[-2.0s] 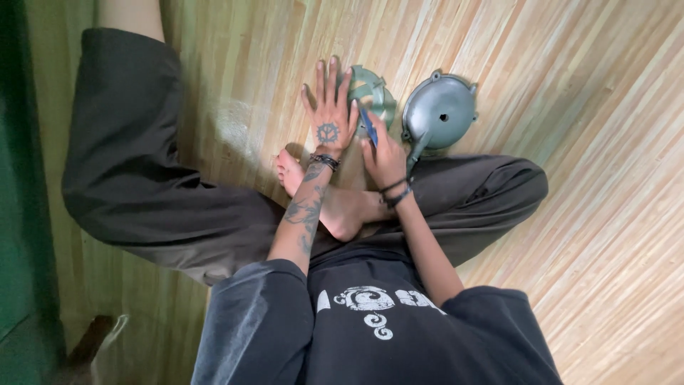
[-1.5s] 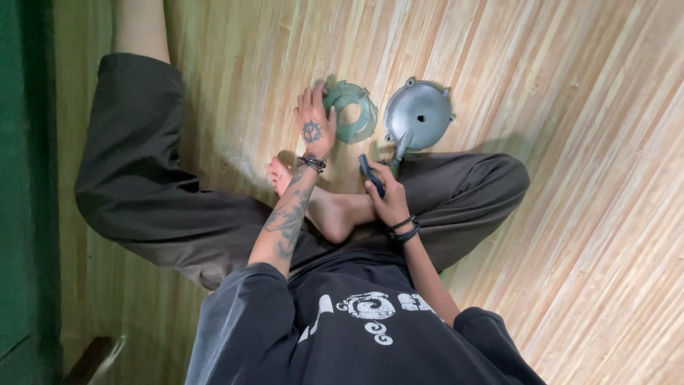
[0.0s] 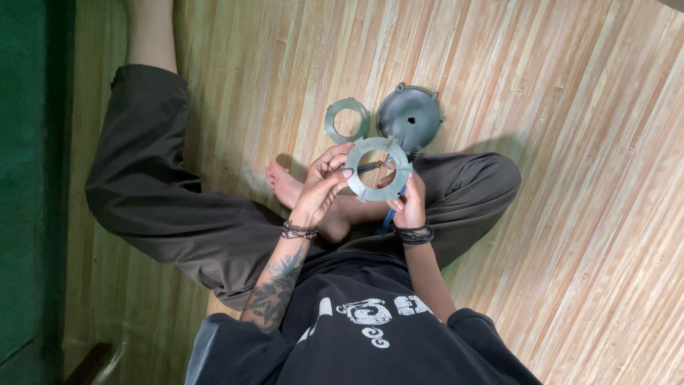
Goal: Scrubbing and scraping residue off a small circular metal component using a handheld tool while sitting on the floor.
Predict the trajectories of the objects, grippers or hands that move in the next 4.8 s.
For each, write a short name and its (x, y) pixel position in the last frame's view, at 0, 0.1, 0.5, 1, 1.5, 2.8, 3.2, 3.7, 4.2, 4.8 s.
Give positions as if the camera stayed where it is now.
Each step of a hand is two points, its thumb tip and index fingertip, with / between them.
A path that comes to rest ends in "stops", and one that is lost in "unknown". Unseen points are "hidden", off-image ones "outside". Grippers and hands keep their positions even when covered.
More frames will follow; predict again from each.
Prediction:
flat metal ring with tabs: (377, 169) (378, 171) (371, 187) (361, 187) (356, 193) (378, 207) (386, 211) (382, 207) stops
blue-handled brush: (395, 203) (400, 198) (400, 199) (396, 169) (363, 184) (391, 193) (405, 197) (400, 206) (381, 219) (377, 222)
left hand: (353, 173)/(352, 145) (354, 175)/(353, 145) (350, 212)/(373, 139) (350, 216)/(366, 148) (353, 220)/(360, 157) (366, 238)/(392, 163) (370, 242)/(401, 170) (364, 238)/(398, 170) (365, 241)/(402, 174) (364, 244)/(402, 169)
right hand: (409, 171)/(392, 167) (419, 171)/(397, 171) (394, 183)/(392, 180) (406, 182)/(402, 161) (373, 193)/(364, 178) (395, 202)/(388, 185) (399, 209)/(395, 192) (395, 207)/(390, 193) (387, 225)/(381, 213) (377, 229)/(374, 219)

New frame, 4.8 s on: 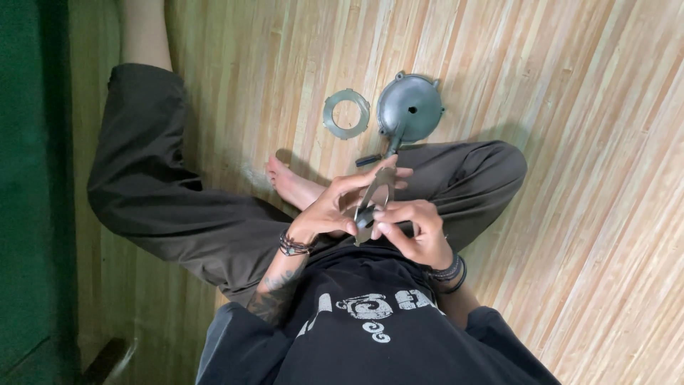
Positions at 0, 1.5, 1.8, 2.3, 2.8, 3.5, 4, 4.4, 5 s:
flat metal ring with tabs: (375, 201) (350, 161) (351, 175) (382, 193) (377, 189) (381, 200) (384, 198) (384, 196) (374, 187)
blue-handled brush: (372, 216) (380, 208) (386, 183) (398, 174) (396, 201) (401, 173) stops
left hand: (357, 240)/(395, 162) (351, 201)/(340, 114) (339, 211)/(339, 125) (382, 231)/(380, 144) (383, 227)/(383, 143) (382, 240)/(385, 151) (387, 238)/(387, 148) (389, 238)/(385, 142) (376, 225)/(372, 135)
right hand: (373, 224)/(369, 214) (384, 208)/(369, 196) (393, 184)/(377, 175) (405, 171)/(391, 155) (394, 201)/(385, 189) (409, 175)/(398, 161) stops

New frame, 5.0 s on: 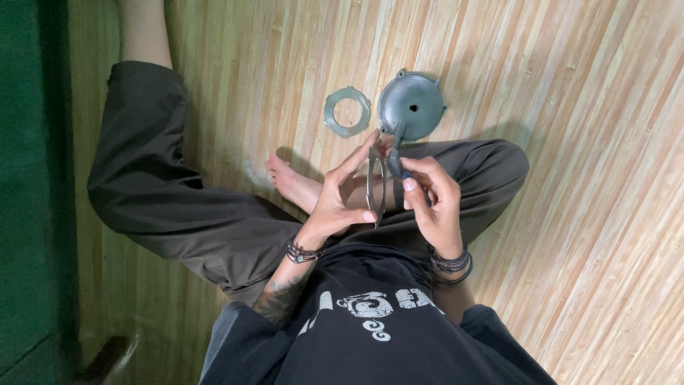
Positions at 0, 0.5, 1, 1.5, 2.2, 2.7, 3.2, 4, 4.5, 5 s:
flat metal ring with tabs: (376, 186) (380, 187) (382, 190) (384, 193) (376, 198) (377, 199) (380, 198) stops
blue-handled brush: (401, 171) (393, 174) (397, 170) (398, 171) (396, 175) (396, 178) (400, 183) stops
left hand: (378, 224)/(374, 133) (388, 229)/(382, 133) (390, 231)/(385, 137) (393, 236)/(388, 138) (369, 245)/(388, 140) (371, 244)/(389, 143) (383, 243)/(394, 149) (387, 247)/(397, 149) (384, 249)/(394, 149) (386, 257)/(398, 157)

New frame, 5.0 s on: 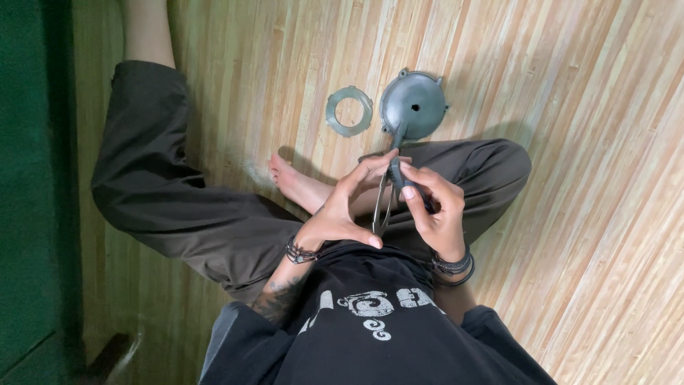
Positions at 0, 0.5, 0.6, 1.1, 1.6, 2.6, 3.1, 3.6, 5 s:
flat metal ring with tabs: (383, 201) (384, 204) (384, 205) (382, 199) (382, 202) (383, 198) (401, 210) (403, 211) (365, 166)
blue-handled brush: (405, 183) (408, 186) (408, 195) (404, 197) (406, 195) (403, 202) (426, 198) (432, 197) (401, 176)
left hand: (386, 255)/(398, 155) (387, 254)/(399, 154) (386, 253)/(398, 151) (385, 248)/(394, 149) (386, 251)/(396, 154) (386, 248)/(394, 148) (400, 258)/(410, 157) (399, 261)/(406, 152) (385, 162)/(382, 164)
right hand: (408, 184)/(400, 165) (409, 188)/(400, 169) (406, 194)/(397, 177) (398, 198)/(391, 182) (399, 194)/(392, 178) (397, 203)/(391, 191) (421, 195)/(410, 181) (426, 198)/(415, 184) (387, 169)/(377, 161)

